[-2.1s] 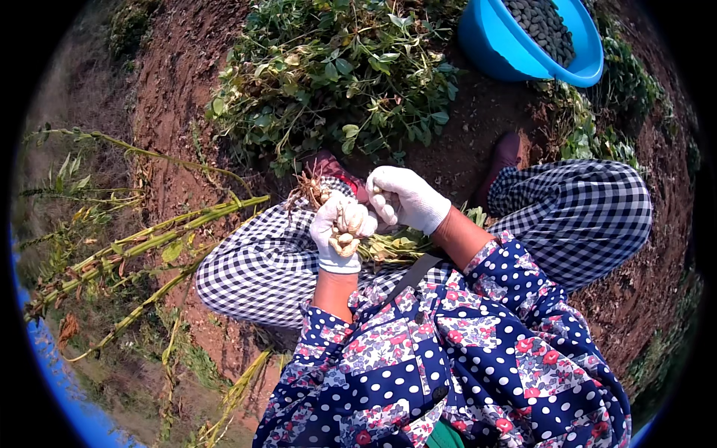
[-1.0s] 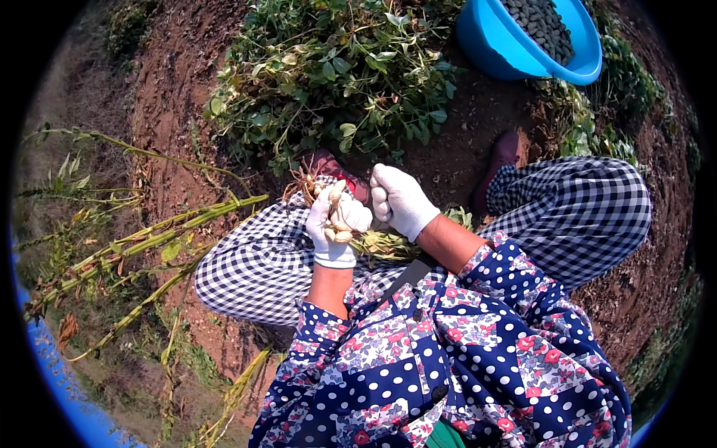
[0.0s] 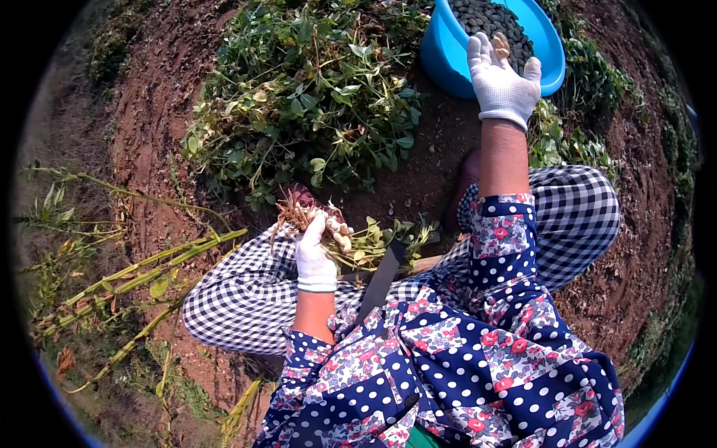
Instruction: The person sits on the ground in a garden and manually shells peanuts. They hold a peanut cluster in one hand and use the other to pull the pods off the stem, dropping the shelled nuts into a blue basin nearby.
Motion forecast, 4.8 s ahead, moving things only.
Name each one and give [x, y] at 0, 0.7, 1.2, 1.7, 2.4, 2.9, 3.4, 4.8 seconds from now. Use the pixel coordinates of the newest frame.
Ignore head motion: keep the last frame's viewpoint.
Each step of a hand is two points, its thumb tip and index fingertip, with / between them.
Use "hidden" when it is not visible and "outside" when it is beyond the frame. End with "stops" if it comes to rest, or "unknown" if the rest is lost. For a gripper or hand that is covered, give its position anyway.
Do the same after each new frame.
peanut plant with roots and pods: [342, 237] [335, 225] [334, 234] [318, 235] [106, 111] [162, 80] stops
peanut plant with roots and pods: hidden hidden hidden hidden hidden hidden [339, 113] [354, 94]
handful of peanut pods: hidden hidden hidden [341, 260] [373, 196] [393, 157] [389, 166] hidden
left hand: [315, 214]/[326, 219] [308, 207]/[323, 202] [315, 213]/[323, 209] [288, 212]/[296, 213] [96, 114]/[70, 112] [292, 112]/[262, 100] [343, 127]/[340, 123] [357, 115]/[353, 111]
right hand: [535, 64]/[499, 43] [342, 249]/[351, 235] [336, 222]/[335, 217] [339, 276]/[329, 274] [404, 139]/[394, 156] [405, 130]/[391, 134] [398, 141]/[387, 145] [512, 32]/[484, 15]

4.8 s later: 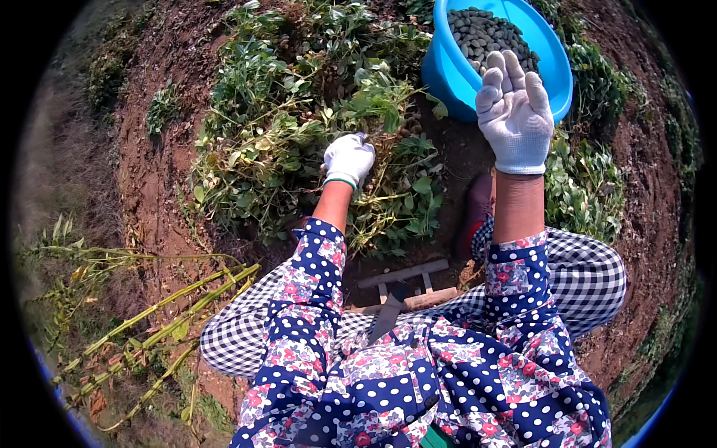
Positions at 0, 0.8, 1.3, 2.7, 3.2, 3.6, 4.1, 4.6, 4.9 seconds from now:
peanut plant with roots and pods: [364, 125] [356, 255] [324, 275] [352, 262] [359, 262] [354, 254] [353, 258] [346, 258] [346, 261]
left hand: [368, 148]/[363, 142] [313, 269]/[303, 230] [287, 260]/[275, 238] [343, 245]/[337, 230] [346, 241]/[351, 232] [346, 233]/[337, 223] [345, 238]/[344, 224] [329, 230]/[332, 219] [335, 237]/[331, 220]
right hand: [535, 79]/[506, 57] [361, 292]/[356, 273] [341, 271]/[354, 215] [352, 246]/[353, 237] [365, 219]/[359, 227] [361, 214]/[360, 215] [350, 260]/[356, 247] [362, 298]/[377, 305] [365, 236]/[360, 254]

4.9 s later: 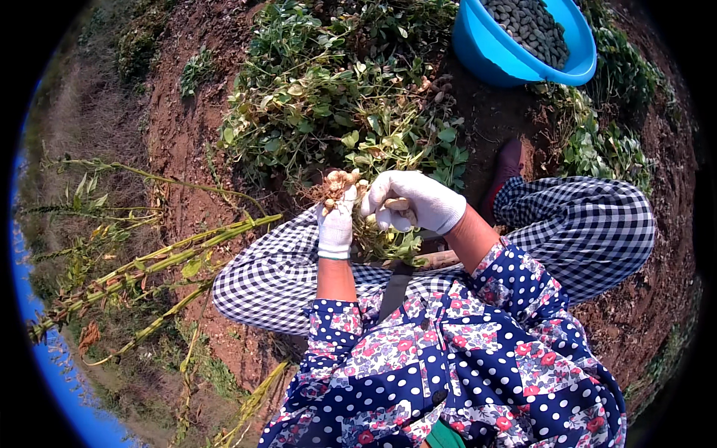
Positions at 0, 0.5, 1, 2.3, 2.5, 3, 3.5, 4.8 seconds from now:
peanut plant with roots and pods: [364, 218] [366, 218] [378, 216] [384, 244] [384, 239] [383, 235] [377, 236] [387, 231]
handful of peanut pods: [397, 204] [485, 107] [542, 43] hidden hidden hidden hidden hidden
handful of peanut pods: hidden hidden hidden [395, 186] [405, 177] [389, 188] [398, 172] hidden
left hand: [355, 192]/[353, 175] [356, 188]/[357, 180] [348, 195]/[357, 184] [344, 232]/[363, 233] [338, 203]/[356, 206] [355, 205]/[367, 210] [326, 205]/[338, 218] [357, 199]/[370, 202]
right hand: [384, 179]/[377, 199] [365, 214]/[378, 209] [574, 52]/[542, 31] [398, 178]/[387, 193] [409, 157]/[388, 172] [381, 206]/[374, 194] [390, 177]/[391, 191] [384, 183]/[381, 199]

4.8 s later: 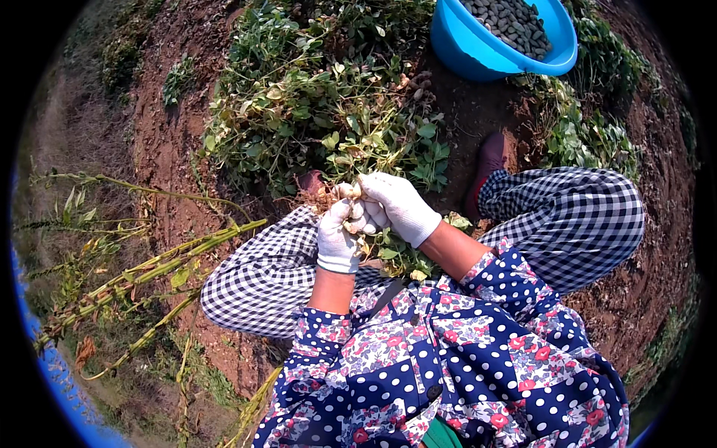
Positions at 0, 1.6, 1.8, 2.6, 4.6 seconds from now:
peanut plant with roots and pods: [370, 230] [370, 211] [263, 172] hidden hidden
peanut plant with large pod cluster: hidden [372, 132] [372, 132] [385, 121] [357, 183]
handful of peanut pods: hidden [412, 158] [418, 147] [463, 115] hidden
left hand: [338, 198]/[352, 201] [333, 194]/[360, 178] [193, 145]/[207, 140] [383, 152]/[366, 130] [328, 185]/[332, 181]
right hand: [364, 181]/[362, 197] [418, 131]/[404, 139] [427, 124]/[415, 132] [481, 94]/[463, 92] [355, 192]/[362, 177]

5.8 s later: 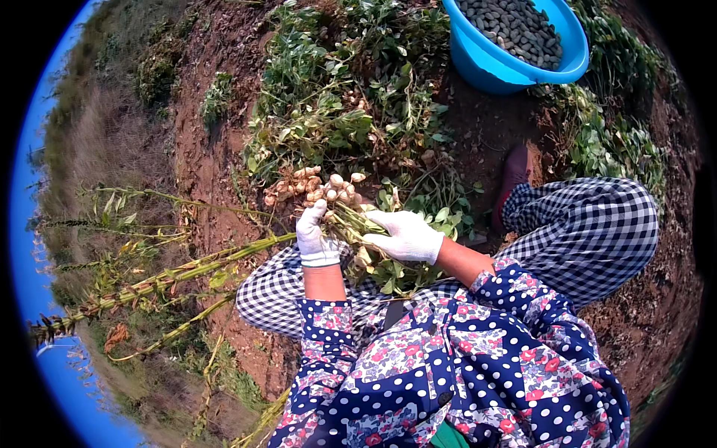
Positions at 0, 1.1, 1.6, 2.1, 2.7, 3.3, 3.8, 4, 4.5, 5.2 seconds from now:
peanut plant with large pod cluster: [345, 218] [358, 231] [362, 231] [363, 230] [372, 239] [375, 242] [374, 241] [374, 242] [369, 243] [371, 229]
handful of peanut pods: hidden hidden hidden hidden hidden hidden [405, 209] [408, 205] [415, 196] hidden
left hand: [320, 203]/[333, 183] [325, 213]/[335, 199] [329, 215]/[347, 199] [332, 220]/[354, 211] [352, 234]/[368, 223] [342, 230]/[367, 219] [342, 230]/[359, 224] [342, 222]/[360, 219] [342, 229]/[356, 229] [354, 206]/[367, 203]
right hand: [367, 240]/[365, 220] [374, 230]/[376, 202] [373, 231]/[371, 221] [402, 188]/[393, 180] [387, 199]/[378, 207] [380, 215]/[378, 214] [400, 192]/[386, 206] [386, 208]/[382, 215] [413, 173]/[410, 192] [438, 148]/[427, 146]

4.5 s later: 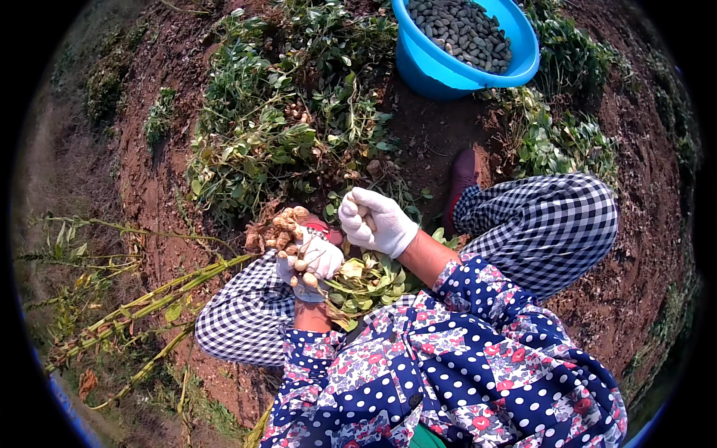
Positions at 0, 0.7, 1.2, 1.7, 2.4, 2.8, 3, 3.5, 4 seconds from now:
peanut plant with large pod cluster: [319, 260] [322, 244] [329, 247] [334, 245] [338, 247] [338, 256] [333, 250] [345, 232] [346, 234]
handful of peanut pods: hidden hidden hidden hidden hidden [352, 207] [378, 167] hidden hidden
left hand: [290, 248]/[305, 246] [300, 223]/[312, 219] [314, 228]/[325, 228] [323, 223]/[332, 222] [327, 240]/[338, 235] [314, 248]/[324, 252] [306, 223]/[312, 229] [325, 218]/[336, 205] [339, 215]/[341, 216]
right hand: [357, 185]/[355, 204] [382, 159]/[370, 157] [343, 219]/[335, 213] [332, 228]/[333, 221] [341, 201]/[343, 206] [353, 199]/[358, 223] [380, 148]/[373, 163] [424, 96]/[403, 94] [339, 254]/[353, 242]

